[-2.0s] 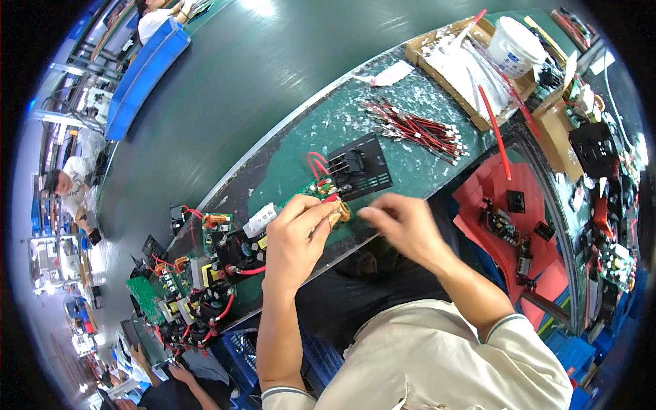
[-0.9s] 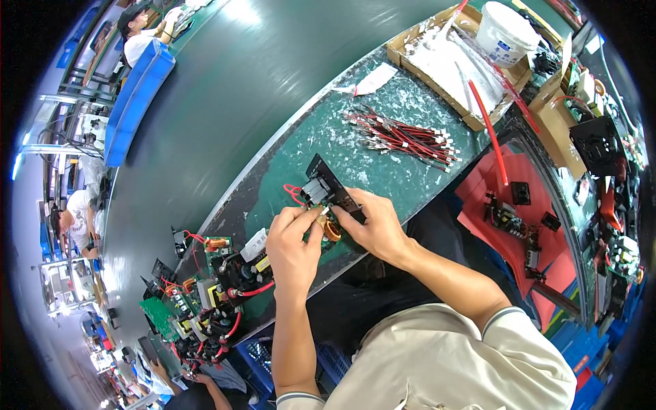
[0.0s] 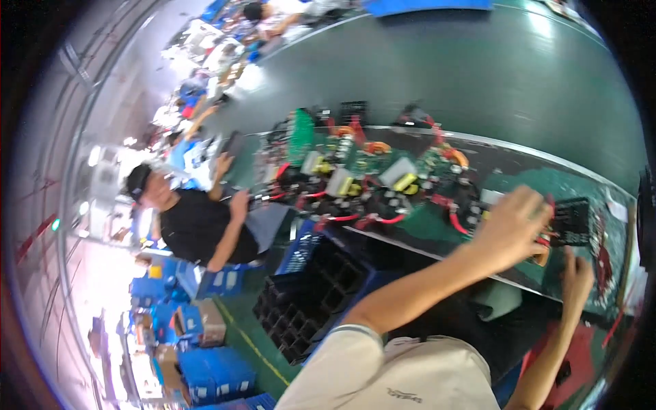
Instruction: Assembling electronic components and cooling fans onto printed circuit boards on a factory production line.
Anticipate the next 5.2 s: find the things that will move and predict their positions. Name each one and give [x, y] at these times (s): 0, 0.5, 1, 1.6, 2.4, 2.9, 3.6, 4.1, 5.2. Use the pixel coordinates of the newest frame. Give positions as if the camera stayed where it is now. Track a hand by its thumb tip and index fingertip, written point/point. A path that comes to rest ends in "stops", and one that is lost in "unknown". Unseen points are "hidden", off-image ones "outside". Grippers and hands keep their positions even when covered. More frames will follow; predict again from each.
green circuit board with fan: [497, 220] [504, 217] [495, 225] [504, 218] [481, 209] [478, 210] [479, 210] [498, 217] [504, 217]
long red applicator stick: [623, 300] [623, 300] [623, 300] [623, 300] hidden hidden hidden hidden [556, 324]
left hand: [541, 249]/[543, 214] [504, 252]/[508, 199] [503, 258]/[502, 220] [500, 249]/[493, 201] [447, 221]/[444, 206] [445, 219]/[441, 206] [444, 219]/[443, 210] [453, 223]/[456, 215] [502, 245]/[500, 206]
right hand: [571, 253]/[571, 267] [519, 262]/[545, 224] [512, 273]/[534, 238] [526, 265]/[546, 237] [634, 275]/[638, 273] unknown

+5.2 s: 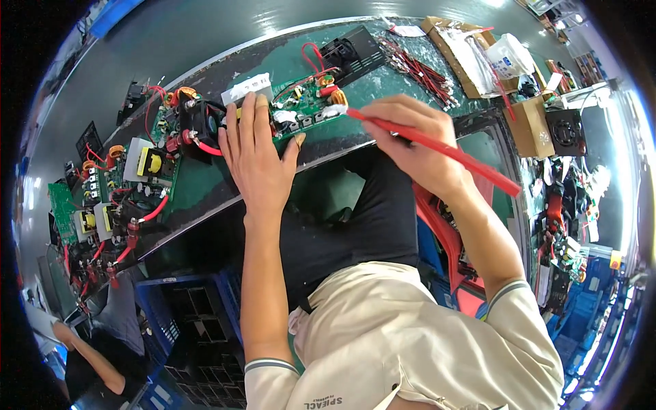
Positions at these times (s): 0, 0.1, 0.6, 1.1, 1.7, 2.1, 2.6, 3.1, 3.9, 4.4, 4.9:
green circuit board with fan: [277, 107] [277, 106] [276, 107] [277, 109] [274, 108] [274, 108] [275, 107] [273, 108] [302, 63] outside outside
black socket panel: [353, 54] [353, 54] [353, 54] [353, 54] [353, 54] [353, 54] [353, 54] [353, 54] [353, 54] outside outside
long red applicator stick: [430, 142] [440, 139] [434, 140] [425, 131] [440, 140] [425, 120] [412, 97] [401, 124] [491, 94] [480, 108] [481, 99]
left hand: [297, 137]/[262, 98] [300, 136]/[263, 98] [304, 137]/[265, 98] [310, 144]/[265, 98] [310, 144]/[264, 98] unknown
right hand: [371, 126]/[367, 114] [377, 124]/[374, 110] [368, 125]/[363, 111] [352, 121]/[344, 109] [367, 123]/[360, 111] [372, 113]/[362, 105] [343, 117]/[335, 108] [351, 105]/[342, 90] [482, 82]/[483, 69] [492, 108]/[481, 88] [480, 91]/[478, 72]

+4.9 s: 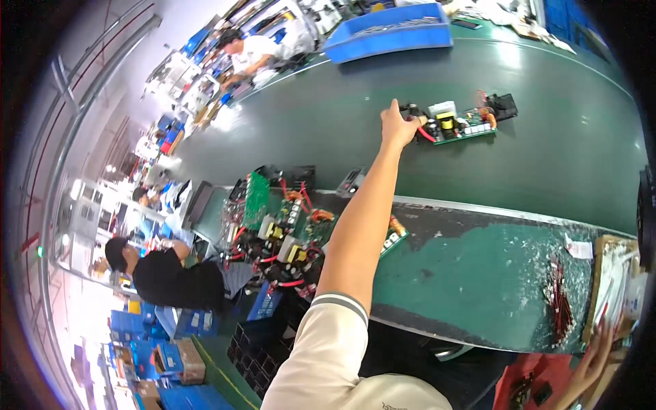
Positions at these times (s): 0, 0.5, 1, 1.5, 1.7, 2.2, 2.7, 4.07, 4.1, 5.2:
green circuit board with fan: [453, 124] [412, 140] stops
black socket panel: [501, 107] [467, 127] stops
green circuit board with fan: [387, 236] [387, 236] [387, 236] [368, 247] [397, 263] [426, 292] [432, 283] stops
black socket panel: [352, 183] [352, 183] [352, 183] [352, 183] [425, 193] [538, 267] [544, 279] [470, 352] stops
left hand: [420, 121]/[391, 99] [273, 180]/[279, 179] [301, 231]/[285, 215] [335, 267]/[331, 247] [343, 274]/[340, 250] [375, 285]/[384, 259] outside/[392, 401] outside outside/[449, 409] [383, 218]/[372, 196]
right hand: [596, 337]/[608, 317] [309, 302]/[318, 273] [304, 391]/[304, 396] [449, 343]/[445, 332] [498, 316]/[485, 305] [537, 281]/[524, 262] [530, 290]/[529, 275] [467, 310]/[474, 290] [458, 298]/[468, 274] [591, 255]/[600, 241]

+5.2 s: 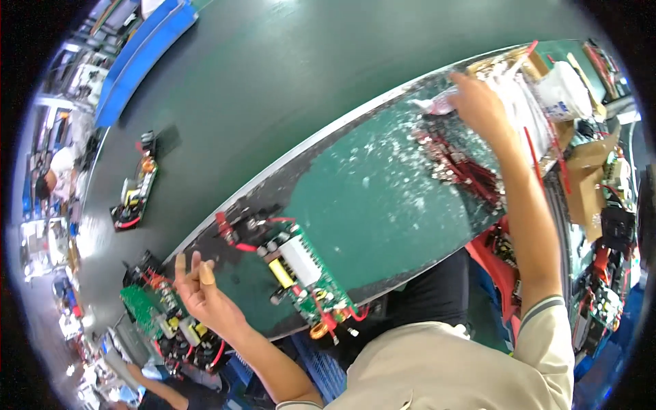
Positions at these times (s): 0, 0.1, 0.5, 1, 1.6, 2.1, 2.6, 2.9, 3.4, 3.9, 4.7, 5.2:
white glue tube: [441, 104] [433, 107] [456, 70] [394, 186] [347, 233] [353, 224] [355, 219] [362, 220] [352, 226] [335, 246] stops
left hand: [202, 267]/[180, 256] [202, 286]/[185, 275] outside [262, 295]/[225, 275] [246, 231]/[218, 213] [251, 237]/[220, 216] [257, 236]/[226, 213] [257, 238]/[226, 214] [255, 239]/[223, 215] [255, 243]/[223, 219] stops
right hand: [451, 100]/[452, 78] [446, 97]/[451, 74] [492, 71]/[481, 64] [376, 195]/[367, 174] [329, 227]/[320, 211] [335, 224]/[327, 215] [339, 209]/[327, 207] [337, 219]/[335, 208] [334, 222]/[327, 207] [323, 234]/[318, 220] [331, 233]/[323, 221] [332, 232]/[324, 220]

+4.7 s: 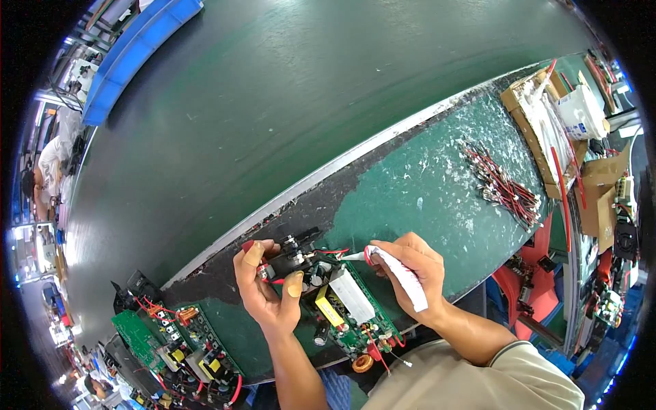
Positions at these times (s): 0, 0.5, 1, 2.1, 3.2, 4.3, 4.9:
green circuit board with fan: [345, 310] [345, 309] [347, 310] [312, 351] [307, 326] stops
black socket panel: hidden hidden hidden [479, 237] [437, 218] stops
white glue tube: [396, 274] [394, 273] [509, 137] [500, 124] stops
left hand: [296, 273]/[253, 242] [296, 272]/[255, 241] [296, 264]/[257, 230] [237, 358]/[184, 332] unknown
right hand: [380, 257]/[374, 244] [381, 256]/[374, 244] [492, 138]/[485, 136] [474, 251]/[477, 212] [348, 384]/[336, 407] [429, 310]/[414, 304] [369, 264]/[355, 259]

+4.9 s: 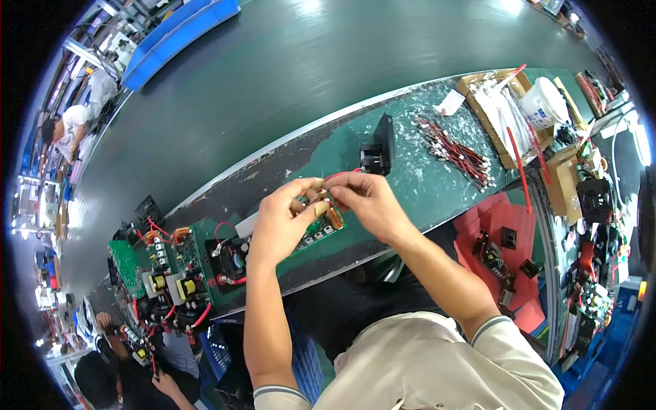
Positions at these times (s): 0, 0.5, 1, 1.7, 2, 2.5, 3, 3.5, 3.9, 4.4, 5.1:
black socket panel: [379, 147] [379, 147] [388, 178] [352, 162] [348, 165] [340, 176] [349, 164] [348, 165] [332, 159] [330, 172] [341, 157]
left hand: [319, 206]/[319, 187] [323, 200]/[322, 187] [322, 209]/[320, 197] [329, 204]/[332, 189] [323, 206]/[327, 190] [328, 201]/[329, 193] [324, 219]/[330, 204] [316, 200]/[320, 188] [312, 193]/[315, 181] [313, 194]/[318, 182] [302, 258]/[276, 210]
right hand: [333, 189]/[323, 186] [393, 178]/[411, 153] [388, 188]/[386, 181] [351, 192]/[350, 181] [349, 195]/[346, 179] [346, 200]/[346, 169] [333, 215]/[336, 221] [356, 195]/[359, 183] [334, 186]/[334, 168] [337, 191]/[335, 161] [358, 222]/[364, 213]

